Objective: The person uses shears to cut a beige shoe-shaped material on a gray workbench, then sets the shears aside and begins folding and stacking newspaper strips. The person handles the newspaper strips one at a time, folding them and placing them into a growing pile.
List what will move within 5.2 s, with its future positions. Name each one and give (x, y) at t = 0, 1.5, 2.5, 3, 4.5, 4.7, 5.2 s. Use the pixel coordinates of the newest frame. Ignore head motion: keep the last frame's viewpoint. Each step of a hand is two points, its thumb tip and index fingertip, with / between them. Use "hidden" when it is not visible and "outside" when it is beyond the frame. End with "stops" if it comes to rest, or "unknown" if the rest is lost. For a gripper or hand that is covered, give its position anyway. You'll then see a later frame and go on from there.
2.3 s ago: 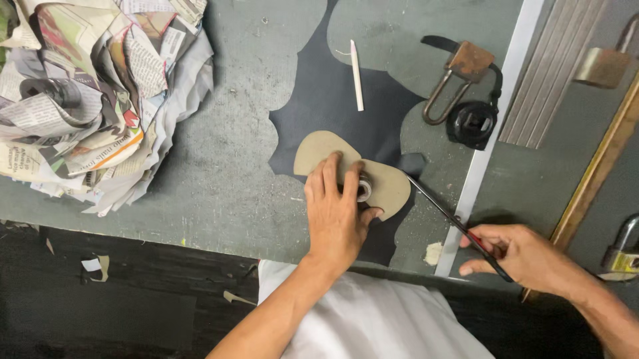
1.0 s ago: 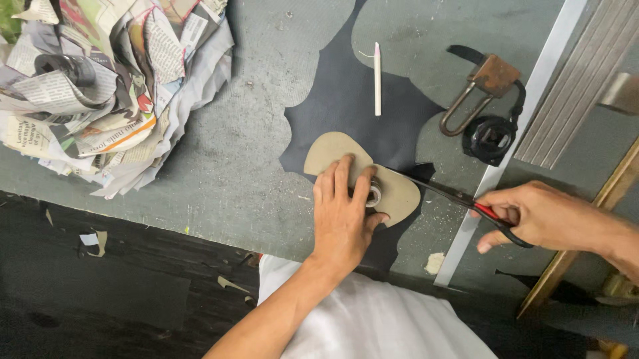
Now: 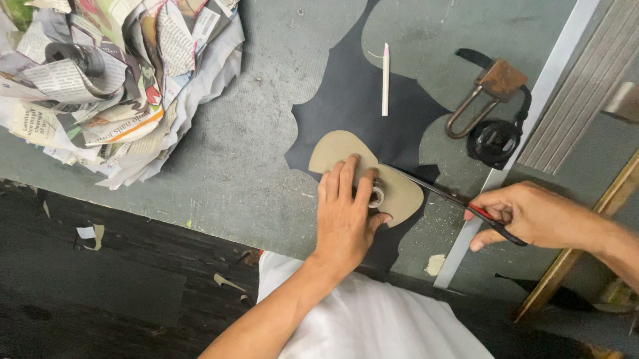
shears with red and black handles: (459, 203) (608, 343) outside (524, 356) (540, 305) (543, 303) (558, 289)
beige shoe-shaped piece: (366, 175) (366, 175) (459, 292) (470, 287) (472, 268) (473, 266) (475, 262)
metal socket weight: (375, 195) (375, 195) (464, 313) (474, 309) (476, 292) (477, 289) (479, 286)
left hand: (387, 220)/(374, 171) (529, 340)/(530, 293) (494, 354)/(499, 319) (507, 349)/(510, 315) (501, 320)/(499, 284) (499, 318)/(499, 282) (501, 314)/(502, 279)
right hand: (468, 248)/(474, 226) outside outside outside outside/(533, 324) (540, 358)/(533, 323) (560, 349)/(551, 310)

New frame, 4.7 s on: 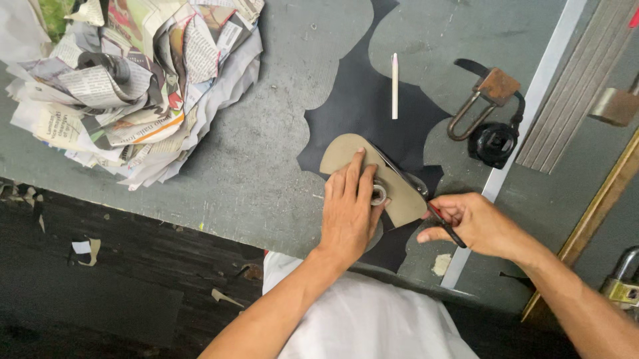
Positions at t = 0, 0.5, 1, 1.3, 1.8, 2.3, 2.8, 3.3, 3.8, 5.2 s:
shears with red and black handles: (426, 201) (431, 184) (451, 206) (482, 299) (512, 283) (457, 306) (420, 291) (418, 295) (417, 295) (414, 269)
beige shoe-shaped piece: (374, 177) (376, 174) (376, 181) (377, 188) (383, 196) (383, 196) (371, 190) stops
metal socket weight: (376, 193) (378, 192) (377, 198) (378, 203) (391, 212) (404, 207) (393, 200) stops
left hand: (382, 203)/(372, 164) (385, 201)/(375, 162) (390, 207)/(378, 172) (387, 223)/(383, 185) (396, 235)/(414, 207) (418, 235)/(428, 203) (390, 244)/(389, 220) (386, 246)/(384, 222) (384, 248)/(383, 225) (373, 242)/(366, 211)
right hand: (420, 241)/(424, 223) (428, 225)/(432, 207) (454, 250)/(456, 227) (490, 349)/(489, 328) (492, 316)/(503, 304) (452, 351)/(455, 334) (419, 341)/(418, 319) (411, 338)/(416, 318) (411, 338)/(413, 320) (418, 320)/(420, 301)

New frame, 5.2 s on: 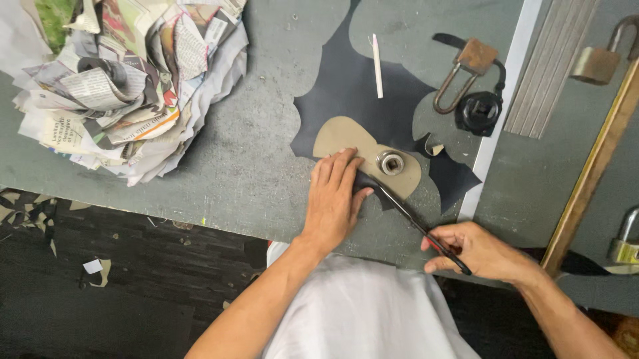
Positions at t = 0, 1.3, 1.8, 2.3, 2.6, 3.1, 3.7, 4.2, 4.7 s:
shears with red and black handles: (416, 223) (401, 194) (398, 190) (392, 185) (394, 182) (392, 176) (383, 169) (372, 172) (430, 179)
left hand: (370, 191)/(359, 158) (334, 175)/(333, 149) (336, 182)/(320, 140) (341, 187)/(324, 143) (341, 189)/(322, 144) (327, 171)/(322, 146) (332, 171)/(319, 128) (330, 172)/(318, 128) (299, 200)/(311, 155)
right hand: (424, 271)/(425, 255) (416, 241)/(417, 224) (412, 234)/(413, 217) (409, 228)/(409, 210) (410, 225)/(412, 205) (408, 218)/(408, 198) (402, 211)/(403, 191) (394, 215)/(396, 195) (415, 225)/(423, 189)

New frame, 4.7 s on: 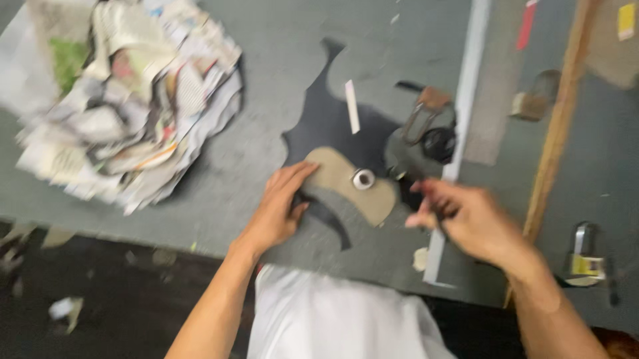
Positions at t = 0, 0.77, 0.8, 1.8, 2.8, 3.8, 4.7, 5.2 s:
shears with red and black handles: (421, 184) (343, 173) (344, 171) (347, 215) (232, 209) (213, 181) (211, 157) (209, 155)
beige shoe-shaped piece: (349, 184) (342, 187) (341, 186) (324, 179) stops
dark leather sheet: (336, 130) (336, 130) (336, 130) (336, 130) (257, 93) (270, 93) (272, 81) (273, 84)
left hand: (306, 209)/(317, 167) (359, 220)/(341, 189) (360, 220)/(340, 189) (291, 192)/(281, 161) (197, 147)/(211, 122) (220, 107)/(236, 118) (221, 95)/(253, 96) (232, 93)/(258, 99)
right hand: (411, 224)/(415, 195) (356, 200)/(362, 162) (356, 201)/(363, 162) (335, 264)/(337, 241) (201, 233)/(219, 229) (176, 198)/(193, 196) (171, 164)/(186, 167) (170, 161)/(183, 164)

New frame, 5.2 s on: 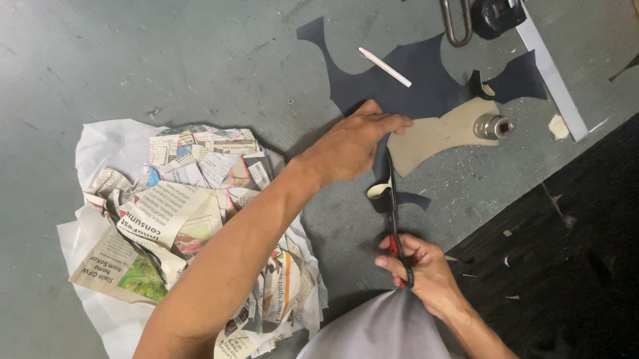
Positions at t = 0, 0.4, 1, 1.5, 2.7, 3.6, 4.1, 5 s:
shears with red and black handles: (394, 219) (380, 213) (364, 205) (364, 186) (548, 232) (596, 71) (574, 47) outside
dark leather sheet: (403, 90) (406, 87) (405, 91) (419, 89) (459, 114) (479, 75) (479, 75) (480, 82)
white marking pencil: (384, 67) (384, 67) (384, 67) (384, 67) (384, 67) (384, 67) (384, 67) (392, 53)
left hand: (368, 143)/(411, 121) (367, 145)/(414, 122) (365, 144)/(416, 122) (370, 138)/(416, 97) (441, 167)/(454, 134) (541, 130)/(516, 120) (546, 124)/(520, 116) (496, 102)/(461, 119)
right hand: (377, 261)/(381, 250) (357, 249)/(360, 243) (341, 233)/(342, 234) (335, 214)/(335, 215) (539, 273)/(547, 268) (638, 105)/(612, 85) (624, 71)/(601, 49) (546, 68)/(547, 25)

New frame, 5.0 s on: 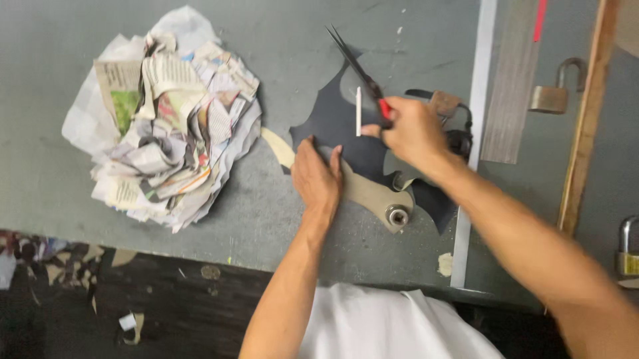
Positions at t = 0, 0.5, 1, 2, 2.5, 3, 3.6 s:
shears with red and black handles: (371, 86) (401, 93) (540, 202) (491, 225) stops
beige shoe-shaped piece: (367, 193) (367, 193) (367, 193) (367, 193) (367, 193) (340, 190) (382, 179)
metal socket weight: (397, 215) (397, 215) (397, 215) (397, 215) (380, 214) (363, 212) (394, 206)
white marking pencil: (358, 111) (379, 120) (497, 223) (503, 214) stops
left hand: (339, 145)/(312, 134) (308, 157)/(302, 157) (193, 242)/(180, 235) (364, 235)/(368, 198) (342, 225)/(341, 205) (344, 221)/(345, 201) (346, 211)/(349, 189)
right hand: (355, 133)/(378, 117) (400, 135)/(404, 121) (499, 228)/(518, 224) (428, 256)/(463, 220) (362, 225)/(374, 180) (369, 227)/(373, 195) (404, 218)/(418, 198)

